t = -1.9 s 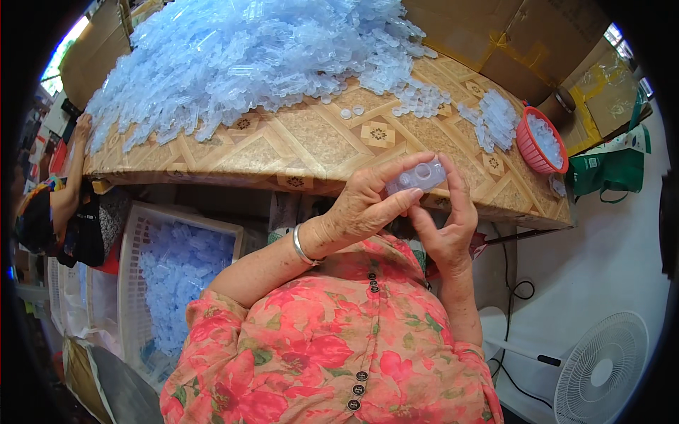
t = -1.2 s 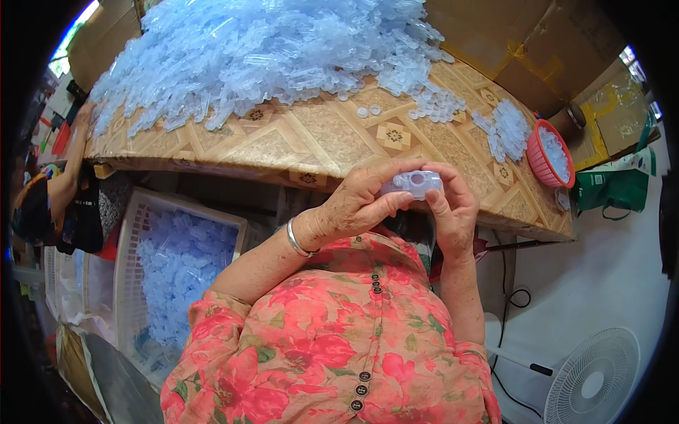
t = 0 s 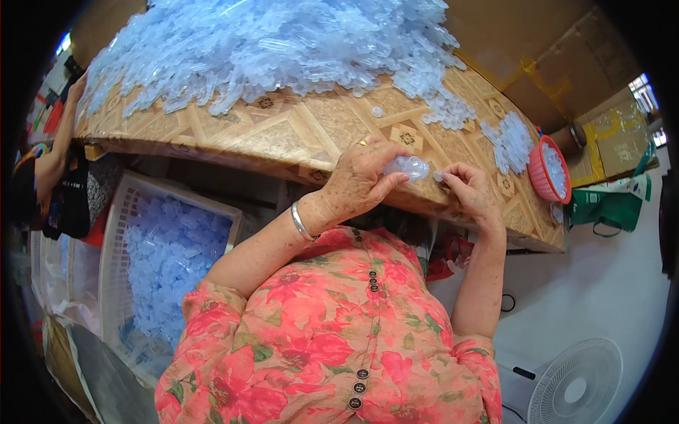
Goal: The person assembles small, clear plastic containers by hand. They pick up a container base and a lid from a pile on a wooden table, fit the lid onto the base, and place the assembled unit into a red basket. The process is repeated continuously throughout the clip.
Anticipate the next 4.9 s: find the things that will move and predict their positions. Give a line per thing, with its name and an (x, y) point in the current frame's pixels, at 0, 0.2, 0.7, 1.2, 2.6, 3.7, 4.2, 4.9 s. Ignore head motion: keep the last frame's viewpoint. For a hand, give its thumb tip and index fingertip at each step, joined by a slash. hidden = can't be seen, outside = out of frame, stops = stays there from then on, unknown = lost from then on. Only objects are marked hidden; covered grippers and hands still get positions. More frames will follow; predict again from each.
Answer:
clear plastic case with round hole: (407, 167) (420, 170) (420, 167) (415, 167) (422, 168) hidden hidden hidden
clear plastic container base: hidden hidden hidden hidden hidden (435, 113) (439, 119) (423, 165)
left hand: (401, 177)/(407, 155) (412, 178)/(417, 158) (411, 177)/(415, 155) (411, 176)/(417, 156) (414, 177)/(418, 160) (270, 211)/(284, 168) (393, 176)/(404, 160) (422, 167)/(427, 160)
right hand: (443, 176)/(441, 180) (457, 176)/(456, 180) (437, 175)/(440, 166) (426, 168)/(432, 160) (423, 160)/(433, 164) (441, 98)/(446, 92) (449, 126)/(446, 116) (434, 180)/(442, 160)

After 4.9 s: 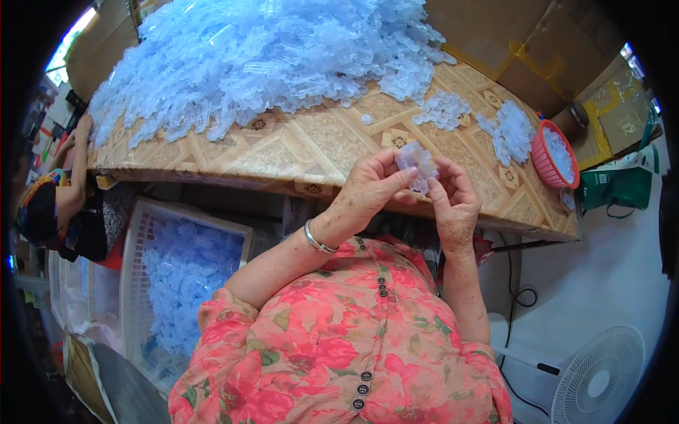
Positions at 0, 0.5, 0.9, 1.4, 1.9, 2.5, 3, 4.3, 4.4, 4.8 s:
clear plastic container base: (416, 166) (421, 182) (418, 178) (409, 173) (415, 169) (414, 169) (411, 172) (426, 181) (428, 182) (432, 182)
clear plastic container lid: hidden hidden hidden (500, 151) (482, 157) (466, 166) (442, 169) (426, 178) (429, 178) (433, 180)
left hand: (412, 168)/(419, 161) (397, 160)/(425, 166) (390, 154)/(421, 158) (381, 150)/(415, 153) (392, 155)/(420, 153) (392, 156)/(418, 152) (396, 170)/(416, 146) (405, 169)/(430, 154) (409, 170)/(433, 154) (413, 177)/(434, 152)
right hand: (429, 180)/(435, 159) (444, 176)/(441, 168) (449, 177)/(446, 169) (497, 162)/(506, 153) (492, 169)/(486, 164) (490, 169)/(470, 164) (448, 185)/(440, 174) (406, 203)/(445, 155) (409, 201)/(448, 154) (406, 204)/(452, 156)

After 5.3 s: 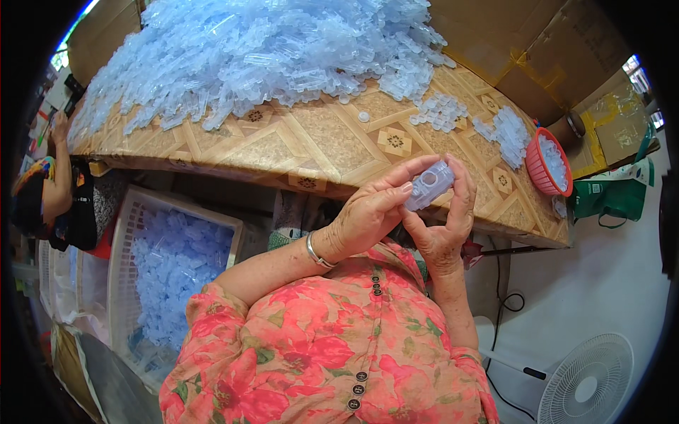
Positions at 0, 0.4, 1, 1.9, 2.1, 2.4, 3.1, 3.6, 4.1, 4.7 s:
small clear plastic disc: (363, 117) (363, 117) (363, 117) (363, 117) (364, 115) (401, 128) (397, 159) hidden hidden hidden
clear plastic container base: (430, 187) (429, 189) (438, 187) (389, 167) (388, 167) (389, 164) (394, 164) (402, 165) (404, 166) (136, 212)
left hand: (412, 185)/(434, 157) (413, 190)/(434, 161) (426, 201)/(443, 166) (379, 172)/(386, 154) (380, 173)/(384, 155) (382, 172)/(385, 153) (390, 173)/(394, 155) (395, 171)/(401, 146) (399, 173)/(398, 155) (132, 215)/(124, 200)
right hand: (402, 202)/(452, 161) (400, 204)/(449, 164) (404, 201)/(456, 166) (391, 138)/(391, 124) (369, 121)/(367, 110) (404, 133)/(405, 125) (405, 165)/(407, 157) (405, 151)/(410, 148) (401, 152)/(411, 160) (405, 147)/(405, 152)

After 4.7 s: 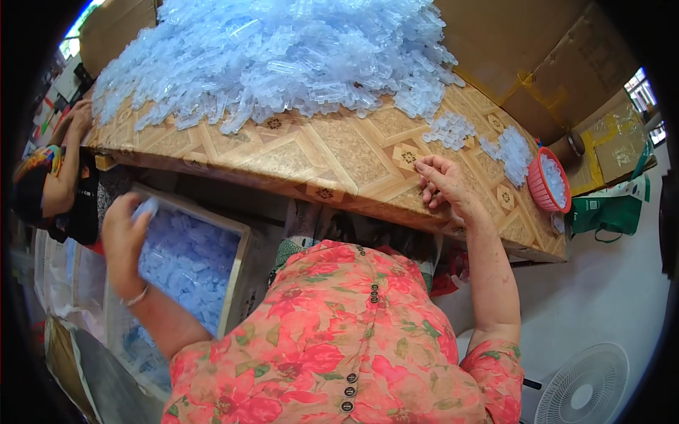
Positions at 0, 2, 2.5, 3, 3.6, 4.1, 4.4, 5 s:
clear plastic container half: hidden (495, 151) (484, 144) (474, 175) (473, 183) (439, 192) (442, 198) (471, 195)
left hand: (141, 213)/(134, 197) (420, 175)/(446, 185) (401, 162)/(431, 171) (403, 164)/(433, 173) (406, 169)/(430, 172) (421, 183)/(441, 170) (424, 186)/(441, 172) (418, 180)/(440, 181)
right hand: (417, 163)/(416, 168) (449, 197)/(450, 178) (481, 158)/(485, 145) (472, 186)/(477, 169) (463, 197)/(482, 179) (429, 220)/(446, 189) (424, 221)/(451, 187) (496, 201)/(470, 186)

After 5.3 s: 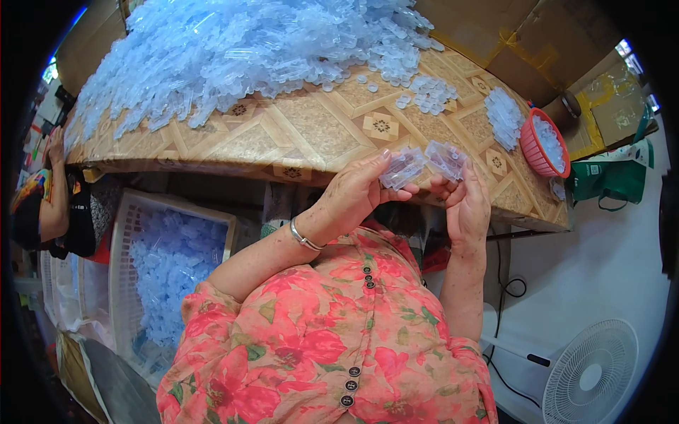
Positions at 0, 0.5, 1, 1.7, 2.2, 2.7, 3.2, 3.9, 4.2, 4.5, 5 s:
clear plastic container base: (402, 169) (406, 173) (416, 185) (491, 142) hidden hidden hidden hidden hidden hidden hidden
clear plastic container half: (447, 160) (494, 143) (496, 145) hidden hidden hidden hidden hidden hidden hidden hidden
clear plastic container base: hidden hidden hidden hidden hidden hidden hidden (390, 140) (386, 151) (389, 169) (386, 160)
left hand: (384, 152)/(409, 155) (386, 152)/(413, 163) (400, 159)/(429, 176) (404, 164)/(414, 159) (341, 92)/(344, 66) (327, 91)/(339, 73) (316, 81)/(319, 78) (391, 158)/(395, 130) (359, 129)/(391, 140) (365, 138)/(400, 153) (363, 141)/(395, 143)
right hand: (470, 160)/(450, 150) (506, 142)/(515, 137) (423, 202)/(430, 165) (492, 152)/(501, 146) (462, 156)/(473, 141) (441, 166)/(449, 148) (417, 164)/(422, 144) (399, 161)/(404, 132) (410, 159)/(400, 139) (412, 165)/(396, 151) (491, 152)/(500, 142)

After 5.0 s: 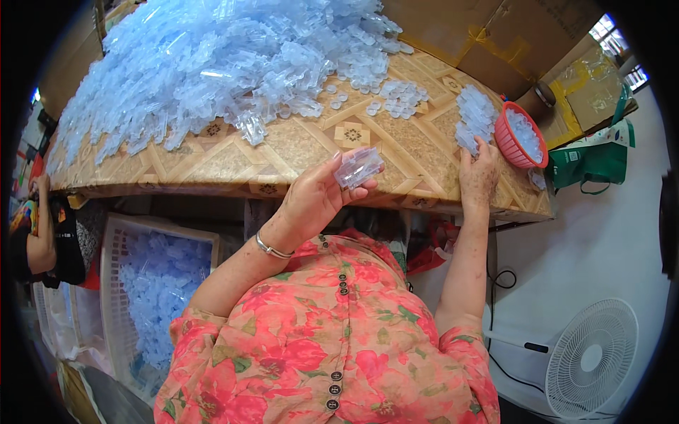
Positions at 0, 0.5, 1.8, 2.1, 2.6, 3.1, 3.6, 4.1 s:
clear plastic container base: (359, 169) (364, 165) (377, 175) (377, 177) (382, 184) (383, 179) (369, 165) (369, 160)
clear plastic container lid: (468, 141) (434, 155) (379, 171) (378, 174) (382, 182) (382, 177) hidden hidden
left hand: (335, 152)/(367, 150) (347, 156)/(371, 145) (364, 167)/(383, 142) (365, 170)/(385, 146) (374, 179)/(388, 151) (385, 196)/(390, 149) (360, 176)/(366, 152) (362, 171)/(361, 152)
right hand: (466, 149)/(474, 139) (445, 162)/(440, 148) (373, 197)/(398, 145) (372, 201)/(395, 146) (366, 205)/(398, 155) (365, 205)/(400, 154) (374, 177)/(378, 155) (357, 114)/(355, 104)

